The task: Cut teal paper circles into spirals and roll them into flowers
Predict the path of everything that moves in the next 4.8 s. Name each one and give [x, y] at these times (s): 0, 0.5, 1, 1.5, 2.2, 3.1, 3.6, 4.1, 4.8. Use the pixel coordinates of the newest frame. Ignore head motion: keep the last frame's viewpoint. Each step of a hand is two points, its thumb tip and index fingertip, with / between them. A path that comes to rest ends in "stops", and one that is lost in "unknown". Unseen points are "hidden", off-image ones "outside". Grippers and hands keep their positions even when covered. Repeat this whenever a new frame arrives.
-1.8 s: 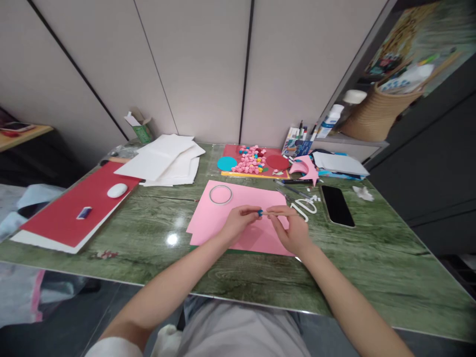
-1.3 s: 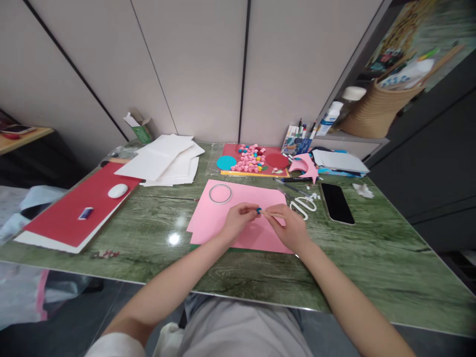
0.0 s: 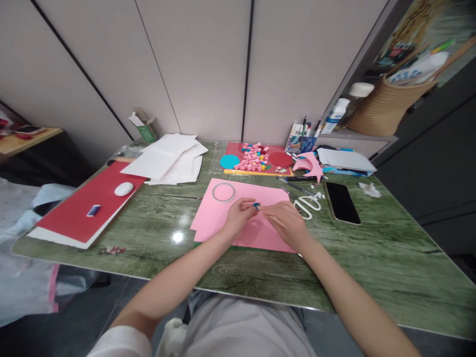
small rolled teal paper flower: [257, 205] [257, 207] [257, 205] [253, 201] [256, 205] [257, 207] [260, 210] [261, 206] [267, 210]
thin wooden rolling tool: [270, 215] [270, 216] [269, 216] [268, 216] [269, 217] [270, 225] [271, 226] [276, 220] [282, 211]
left hand: [258, 207]/[256, 201] [260, 209]/[257, 203] [258, 210]/[256, 200] [255, 207]/[252, 197] [258, 209]/[256, 200] [258, 211]/[256, 202] [261, 213]/[258, 205] [262, 209]/[258, 199] [263, 217]/[263, 200]
right hand: [267, 217]/[261, 214] [266, 217]/[267, 215] [267, 217]/[267, 216] [268, 218]/[260, 216] [267, 217]/[263, 215] [265, 223]/[269, 226] [267, 225]/[276, 230] unknown

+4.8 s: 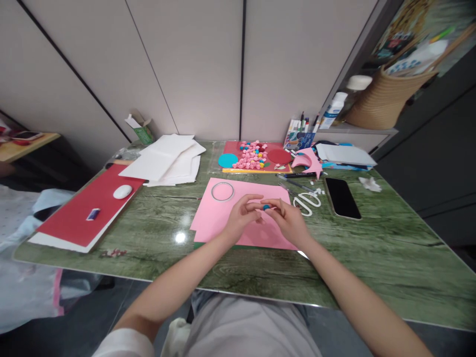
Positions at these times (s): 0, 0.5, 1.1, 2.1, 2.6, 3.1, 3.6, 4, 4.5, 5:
small rolled teal paper flower: [266, 208] [268, 209] [268, 211] [265, 205] [257, 206] [252, 199] [253, 199] [246, 195] [254, 198] [259, 206]
thin wooden rolling tool: [282, 208] [283, 210] [285, 210] [279, 206] [291, 196] [286, 200] [283, 205] [289, 198] [279, 207] [275, 204]
left hand: [263, 215]/[262, 198] [264, 220]/[264, 202] [265, 221]/[268, 203] [263, 208]/[261, 200] [257, 205]/[255, 203] [253, 198]/[251, 197] [254, 199]/[252, 197] [249, 193]/[246, 192] [254, 198]/[253, 198] [261, 204]/[257, 201]
right hand: [267, 210]/[262, 203] [268, 210]/[264, 204] [268, 211]/[264, 204] [265, 208]/[263, 203] [277, 196]/[274, 195] [274, 197]/[270, 199] [269, 203]/[266, 204] [275, 197]/[272, 198] [267, 205]/[262, 206] [263, 210]/[260, 206]

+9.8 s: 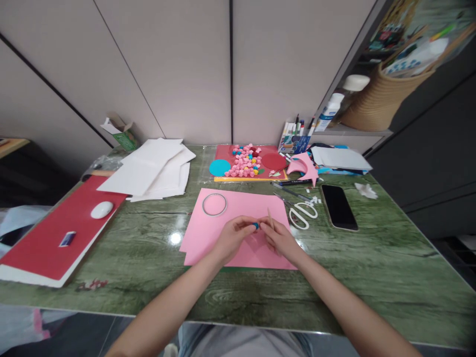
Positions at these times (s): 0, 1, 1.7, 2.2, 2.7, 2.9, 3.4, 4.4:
small rolled teal paper flower: [257, 225] [253, 224] [243, 217] [245, 216] [244, 216] [242, 216] [240, 214] hidden
left hand: [256, 228]/[257, 221] [252, 224]/[251, 219] [244, 219]/[240, 211] [246, 218]/[243, 213] [246, 220]/[242, 209] [245, 220]/[241, 208] [242, 218]/[238, 210] [227, 169]/[216, 163]
right hand: [261, 223]/[257, 226] [260, 224]/[254, 224] [259, 226]/[253, 226] [258, 226]/[253, 227] [259, 226]/[253, 226] [259, 226]/[252, 226] [263, 220]/[259, 216] [291, 206]/[283, 198]

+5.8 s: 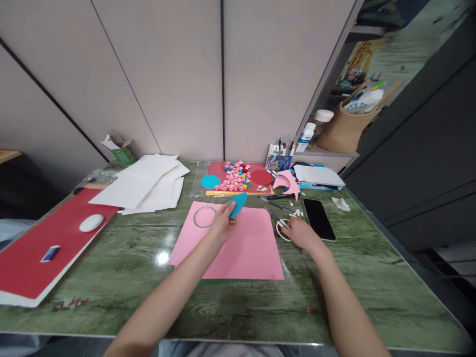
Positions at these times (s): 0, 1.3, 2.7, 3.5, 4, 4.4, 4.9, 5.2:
teal paper circle: [238, 205] [248, 207] [233, 200] stops
white-handled scissors: [283, 227] hidden [264, 234] stops
left hand: [236, 203]/[234, 203] [245, 218]/[242, 214] [233, 211]/[231, 208] stops

